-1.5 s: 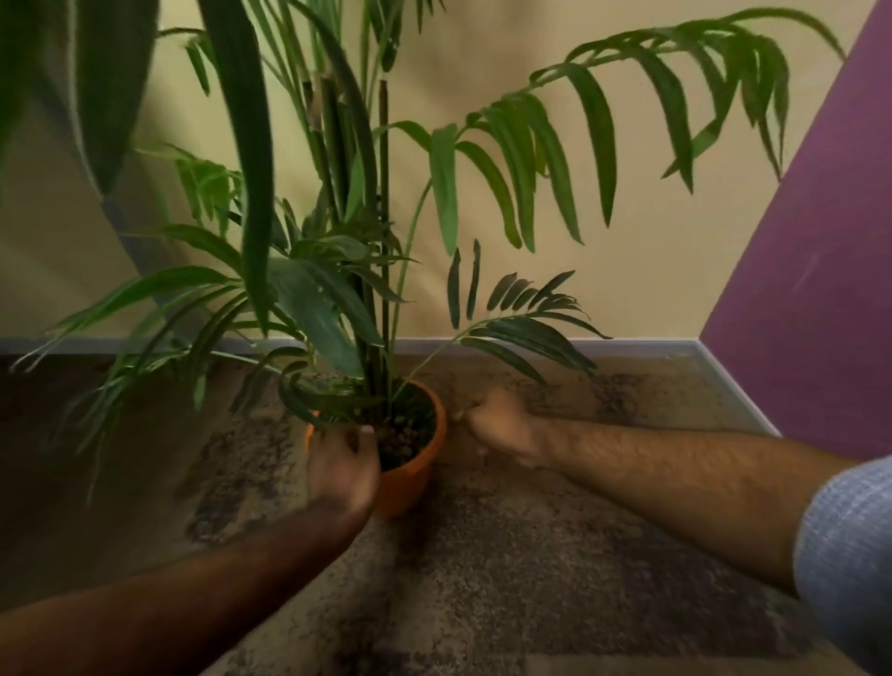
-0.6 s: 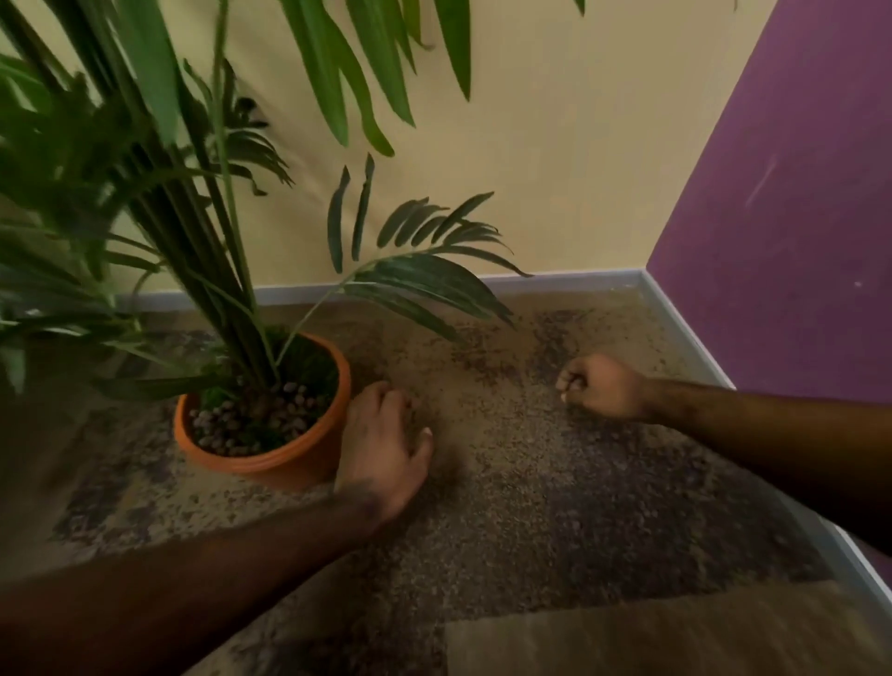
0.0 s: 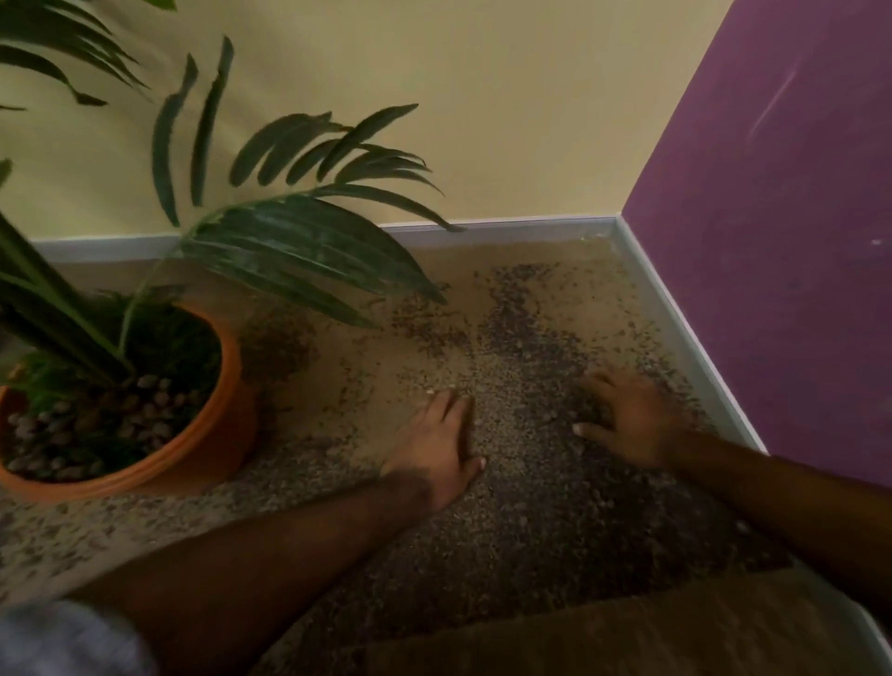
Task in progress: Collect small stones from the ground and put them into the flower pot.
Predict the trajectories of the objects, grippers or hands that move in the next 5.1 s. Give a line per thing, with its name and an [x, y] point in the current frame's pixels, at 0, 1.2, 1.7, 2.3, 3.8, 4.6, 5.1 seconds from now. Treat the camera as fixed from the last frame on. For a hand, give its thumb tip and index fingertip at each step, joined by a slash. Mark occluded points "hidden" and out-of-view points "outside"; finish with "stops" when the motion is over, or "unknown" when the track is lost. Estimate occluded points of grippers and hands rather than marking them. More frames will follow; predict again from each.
small brown stone: hidden hidden [592, 512] [587, 499] [499, 446] [323, 396] hidden
left hand: [486, 456]/[467, 389] [552, 431]/[557, 408] [531, 435]/[549, 404] [508, 450]/[515, 454] [462, 448]/[457, 437] [130, 521]/[132, 495] unknown
right hand: [573, 427]/[575, 377] [593, 448]/[578, 435] [591, 507]/[579, 510] [590, 500]/[581, 492] [507, 441]/[506, 448] [323, 403]/[320, 396] [108, 369]/[91, 363]

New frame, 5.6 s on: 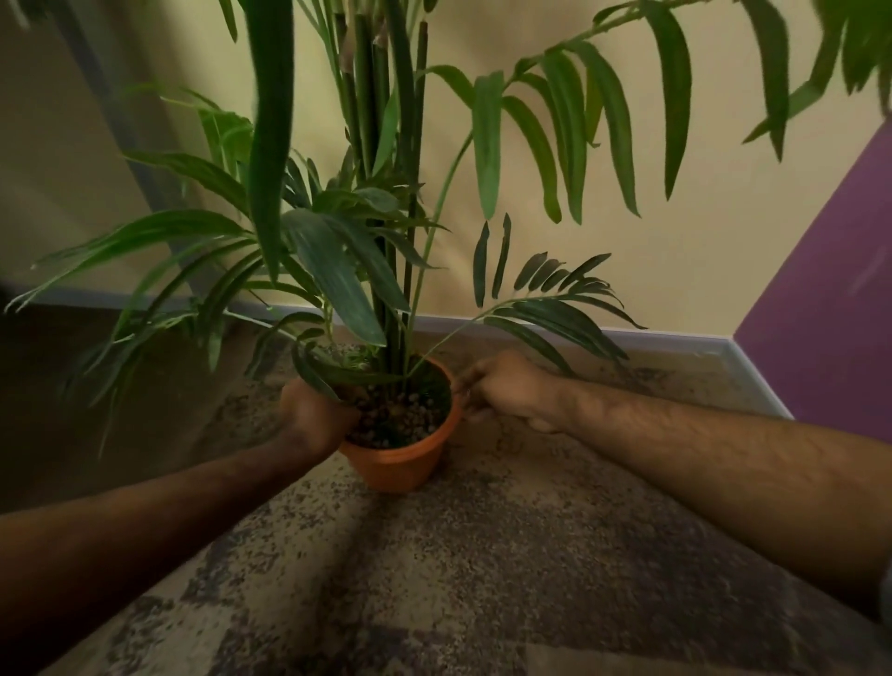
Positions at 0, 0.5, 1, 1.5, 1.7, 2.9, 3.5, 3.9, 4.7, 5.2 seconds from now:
small brown stone: hidden hidden hidden [743, 452] [743, 452] [743, 452] [745, 469] [747, 480] hidden hidden
small brown stone: hidden hidden hidden hidden hidden [739, 512] [811, 525] [820, 538] [807, 561] [755, 520]
left hand: [354, 407]/[343, 398] [458, 437]/[468, 432] [569, 461]/[575, 443] [632, 495]/[624, 471] [649, 480]/[627, 449] [653, 453]/[674, 457] [713, 465]/[721, 468] [718, 483]/[704, 477] [758, 554]/[759, 556] [699, 505]/[712, 505]
right hand: [476, 391]/[458, 395] [642, 432]/[626, 429] [784, 457]/[768, 450] [806, 518]/[805, 492] [786, 493]/[784, 466] [745, 524]/[736, 515] [812, 525]/[813, 516] [830, 543]/[816, 537] [814, 571]/[809, 569] [755, 518]/[750, 516]

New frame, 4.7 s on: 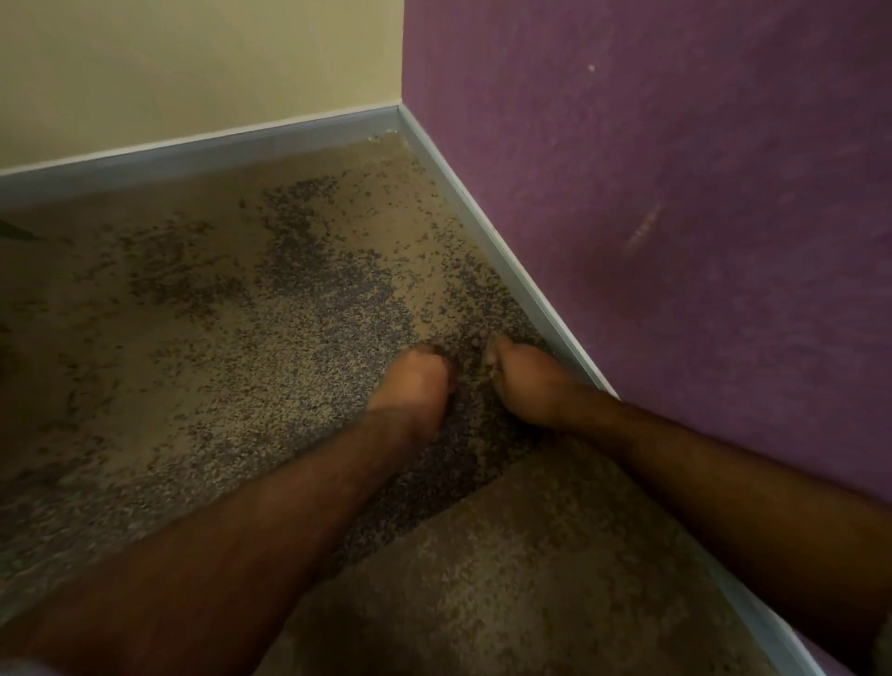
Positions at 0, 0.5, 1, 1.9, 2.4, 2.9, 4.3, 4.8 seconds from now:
small brown stone: [489, 358] [411, 360] [84, 430] hidden hidden hidden hidden hidden
left hand: [440, 381]/[445, 379] [345, 373]/[359, 366] outside outside outside outside [394, 390]/[409, 374] [479, 381]/[490, 351]
right hand: [495, 367]/[492, 365] [411, 358]/[407, 356] [89, 424]/[74, 432] outside outside outside [482, 356]/[473, 350] [579, 429]/[564, 399]

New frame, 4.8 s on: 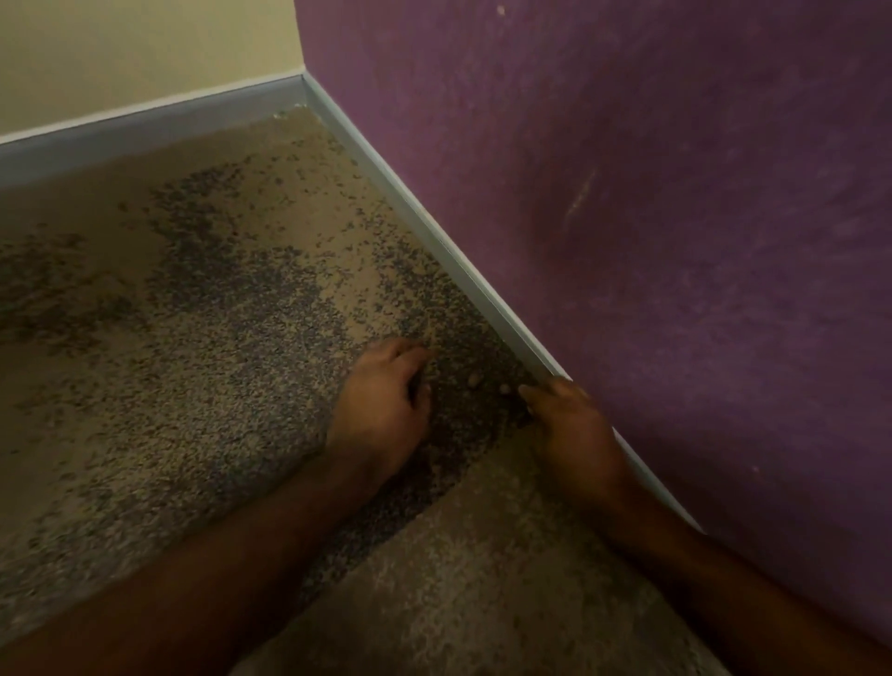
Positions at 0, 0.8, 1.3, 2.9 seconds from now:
left hand: [423, 384]/[432, 348] [485, 401]/[486, 390] [384, 427]/[393, 426] outside
right hand: [536, 420]/[518, 389] [572, 455]/[554, 436] [544, 425]/[530, 422] outside

